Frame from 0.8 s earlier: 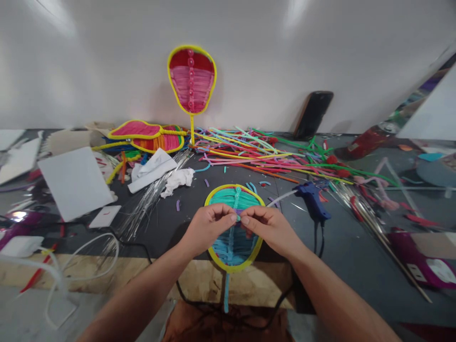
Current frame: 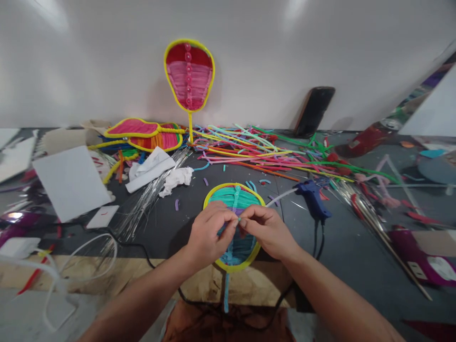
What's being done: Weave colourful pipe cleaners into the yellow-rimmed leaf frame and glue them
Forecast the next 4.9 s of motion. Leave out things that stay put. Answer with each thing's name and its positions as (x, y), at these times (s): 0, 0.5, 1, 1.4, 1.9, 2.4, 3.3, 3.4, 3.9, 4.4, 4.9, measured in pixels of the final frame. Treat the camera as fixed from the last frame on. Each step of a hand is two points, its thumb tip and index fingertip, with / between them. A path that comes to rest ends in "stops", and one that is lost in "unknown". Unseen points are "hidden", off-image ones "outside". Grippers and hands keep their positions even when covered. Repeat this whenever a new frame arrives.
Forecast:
small turquoise pipe cleaner coil: (239, 219) (238, 213) (239, 217) (239, 218) (237, 214) (239, 214) (238, 215) (237, 215) (217, 200) (214, 201) (228, 209)
left hand: (235, 220)/(237, 226) (236, 211)/(237, 216) (235, 218)/(238, 220) (236, 220)/(237, 221) (237, 214)/(234, 217) (240, 217)/(236, 210) (237, 216)/(237, 212) (236, 215)/(238, 212) (218, 198)/(220, 198) (215, 197)/(217, 200) (222, 205)/(224, 211)
right hand: (238, 221)/(241, 227) (240, 215)/(242, 221) (242, 218)/(238, 218) (243, 220)/(238, 220) (241, 215)/(237, 220) (241, 215)/(241, 220) (241, 216)/(238, 220) (242, 216)/(239, 220) (251, 207)/(246, 210) (248, 206)/(242, 210) (242, 209)/(238, 205)

